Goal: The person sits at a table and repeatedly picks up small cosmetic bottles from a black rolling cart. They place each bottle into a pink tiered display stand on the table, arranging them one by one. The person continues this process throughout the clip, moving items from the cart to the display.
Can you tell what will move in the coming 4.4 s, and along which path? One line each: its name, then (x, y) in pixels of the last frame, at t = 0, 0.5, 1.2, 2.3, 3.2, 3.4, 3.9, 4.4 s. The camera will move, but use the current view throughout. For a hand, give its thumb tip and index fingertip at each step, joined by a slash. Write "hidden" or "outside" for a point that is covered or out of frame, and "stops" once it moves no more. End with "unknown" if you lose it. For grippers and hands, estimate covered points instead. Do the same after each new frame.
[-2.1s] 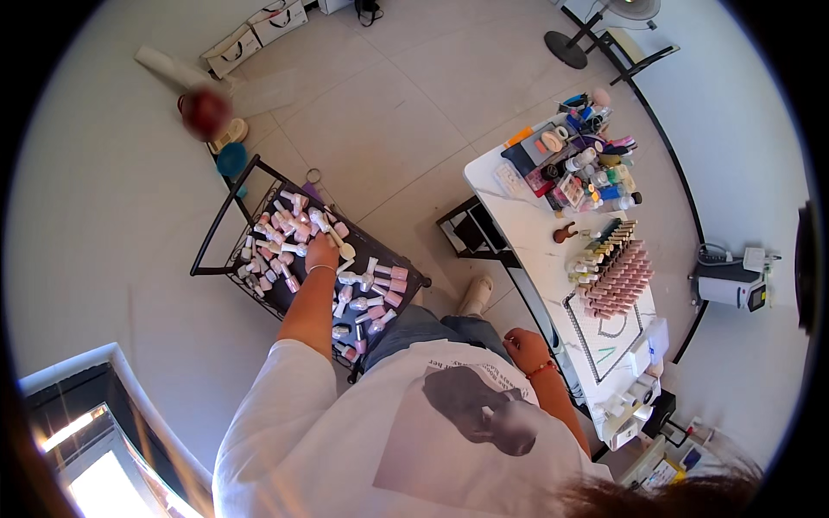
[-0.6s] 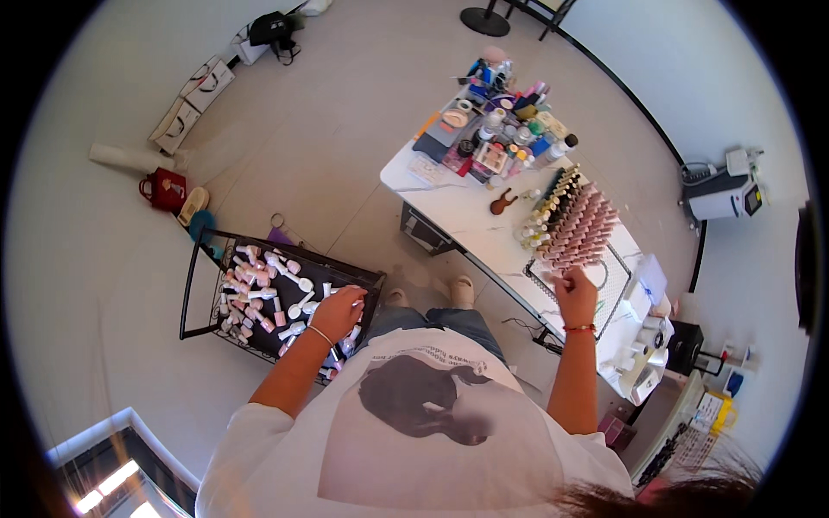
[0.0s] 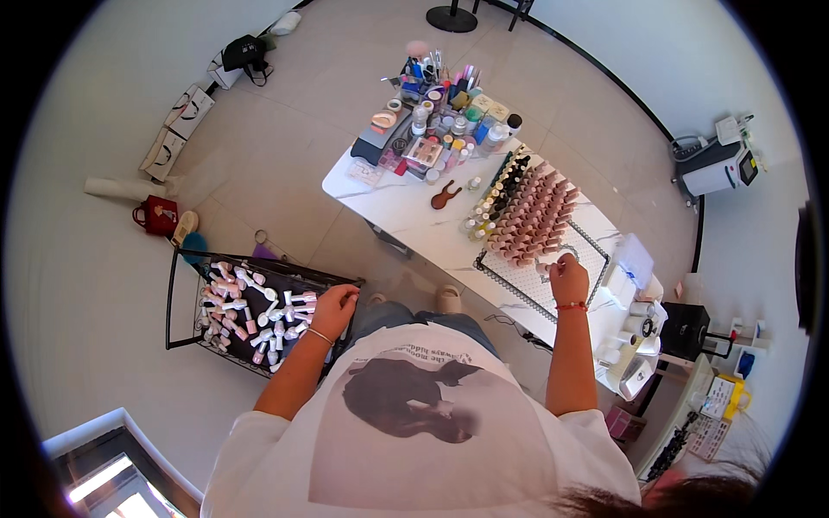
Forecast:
pink nail polish bottle: hidden hidden hidden hidden (246, 287) (248, 285) (262, 308) (315, 302)
left hand: (354, 297)/(356, 291) (374, 309)/(374, 303) (360, 319)/(361, 313) (248, 326)/(242, 324) (253, 292)/(250, 296) (254, 291)/(247, 296) (271, 315)/(264, 313) (311, 321)/(304, 308)
right hand: (555, 265)/(559, 265) (548, 258)/(552, 257) (547, 254)/(553, 253) (419, 314)/(421, 312) (437, 321)/(441, 319) (436, 320)/(439, 318) (404, 315)/(408, 310) (304, 288)/(311, 286)

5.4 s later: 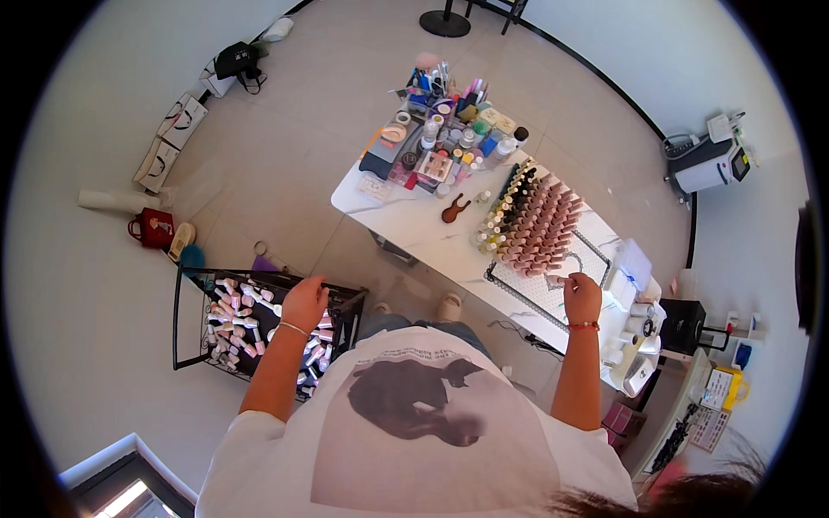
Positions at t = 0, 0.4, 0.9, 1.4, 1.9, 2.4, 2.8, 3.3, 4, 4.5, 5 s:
pink nail polish bottle: (264, 292) (264, 292) (264, 292) (264, 292) (264, 292) (265, 294) (266, 295) (291, 315) (453, 278) (559, 294) (547, 283)
left hand: (326, 292)/(323, 281) (334, 300)/(331, 290) (331, 313)/(328, 305) (303, 322)/(301, 316) (260, 342)/(260, 342) (278, 298)/(272, 295) (280, 302)/(273, 301) (311, 334)/(303, 320) (401, 325)/(412, 297) (426, 308)/(422, 291) (420, 327)/(416, 317)
right hand: (568, 280)/(570, 278) (552, 278)/(559, 277) (548, 274)/(554, 273) (552, 263)/(557, 263) (456, 299)/(460, 296) (441, 324)/(444, 319) (438, 330)/(441, 326) (382, 311)/(386, 307) (465, 277)/(472, 274) (553, 293)/(558, 294) (543, 284)/(548, 284)

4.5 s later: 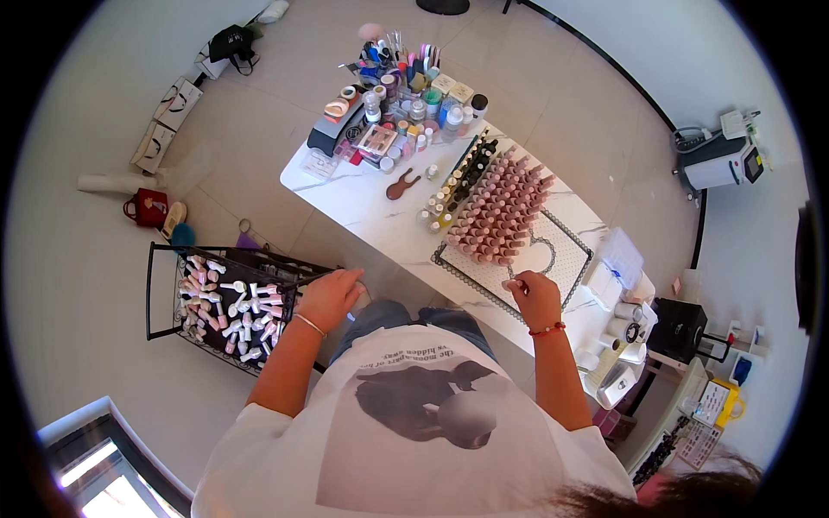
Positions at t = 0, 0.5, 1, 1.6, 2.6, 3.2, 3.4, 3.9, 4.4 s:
pink nail polish bottle: (513, 285) (504, 272) (501, 268) (492, 269) stops
left hand: (359, 290)/(358, 272) (357, 310)/(356, 298) (360, 345)/(353, 346) (346, 368)/(343, 376) (296, 277)/(289, 276) (285, 317)/(276, 317) (281, 320)/(278, 317) (293, 324)/(292, 318) (300, 323)/(295, 322)
right hand: (511, 284)/(518, 285) (503, 273)/(509, 273) (503, 281)/(505, 278) (471, 356)/(472, 355) (429, 334)/(423, 333) (432, 329)/(427, 329) (432, 329)/(428, 328) (429, 331)/(424, 331) (424, 328)/(419, 328)

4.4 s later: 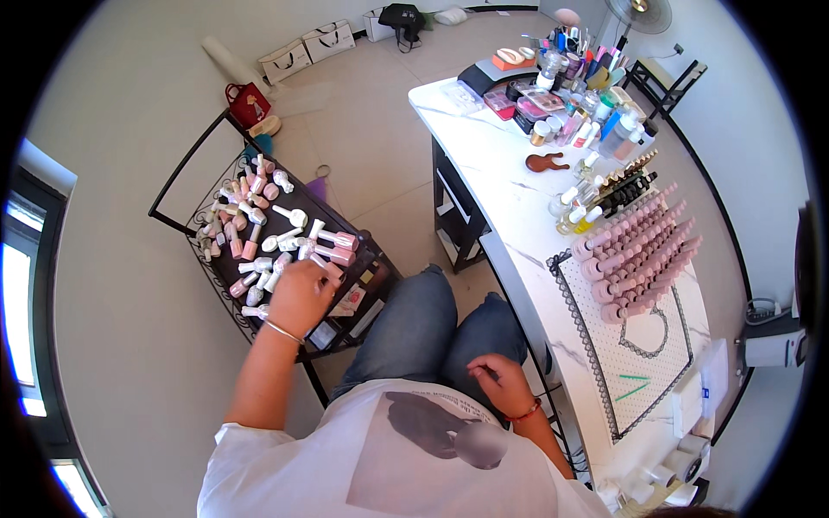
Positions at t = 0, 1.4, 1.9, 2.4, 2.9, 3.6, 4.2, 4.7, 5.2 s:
pale pink nail polish bottle: hidden (269, 233) (477, 359) (738, 295) (698, 274) (685, 258) stops
left hand: (328, 279)/(322, 275) (276, 250)/(267, 234) (437, 359)/(458, 353) (424, 315)/(444, 281) (363, 263)/(371, 234) (327, 251)/(332, 228) (339, 259)/(345, 240) (338, 261)/(347, 242) (326, 262)/(331, 237)
right hand: (479, 371)/(473, 367) (465, 368)/(464, 359) (485, 349)/(494, 339) (762, 272)/(760, 288) (711, 264)/(716, 270) (700, 247)/(701, 248) stops

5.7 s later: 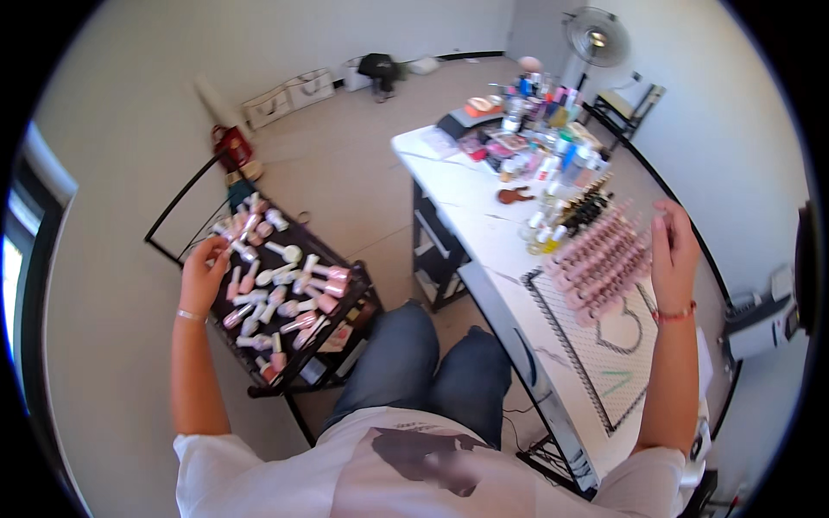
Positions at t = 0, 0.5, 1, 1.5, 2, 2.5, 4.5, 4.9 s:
pale pink nail polish bottle: hidden hidden hidden (215, 265) (313, 317) (430, 371) (652, 268) (653, 264)
left hand: (226, 257)/(225, 244) (228, 276)/(224, 272) (229, 270)/(218, 264) (226, 271)/(218, 272) (284, 338)/(313, 311) (407, 410)/(426, 360) (231, 287)/(214, 255) (229, 288)/(211, 256)
right hand: (657, 222)/(656, 209) (481, 367)/(480, 353) (487, 355)/(488, 345) (488, 351)/(489, 342) (460, 352)/(459, 327) (473, 346)/(472, 331) (666, 263)/(665, 258) (667, 261)/(667, 256)

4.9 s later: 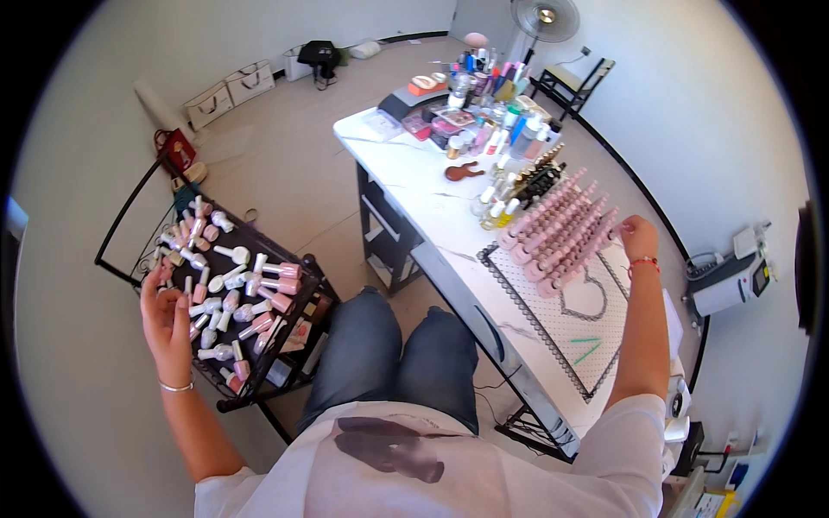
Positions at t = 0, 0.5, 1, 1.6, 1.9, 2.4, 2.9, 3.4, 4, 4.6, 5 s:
pale pink nail polish bottle: hidden hidden hidden (156, 274) (224, 254) (396, 365) (641, 228) (618, 252) (609, 242) (610, 236) (616, 242)
left hand: (181, 299)/(159, 267) (147, 285)/(142, 270) (165, 289)/(162, 288) (163, 287)/(158, 288) (215, 276)/(218, 259) (366, 380)/(390, 359) (340, 318)/(352, 322) (298, 307)/(306, 309) (288, 306)/(297, 307) (276, 302)/(282, 303) (188, 265)/(192, 262)
right hand: (627, 229)/(626, 225) (628, 215)/(628, 205) (589, 240)/(585, 235) (574, 271)/(570, 264) (525, 311)/(522, 292) (432, 355)/(430, 321) (675, 232)/(676, 228) (631, 239)/(634, 238) (621, 235)/(623, 232) (619, 228)/(621, 227) (626, 234)/(629, 228)

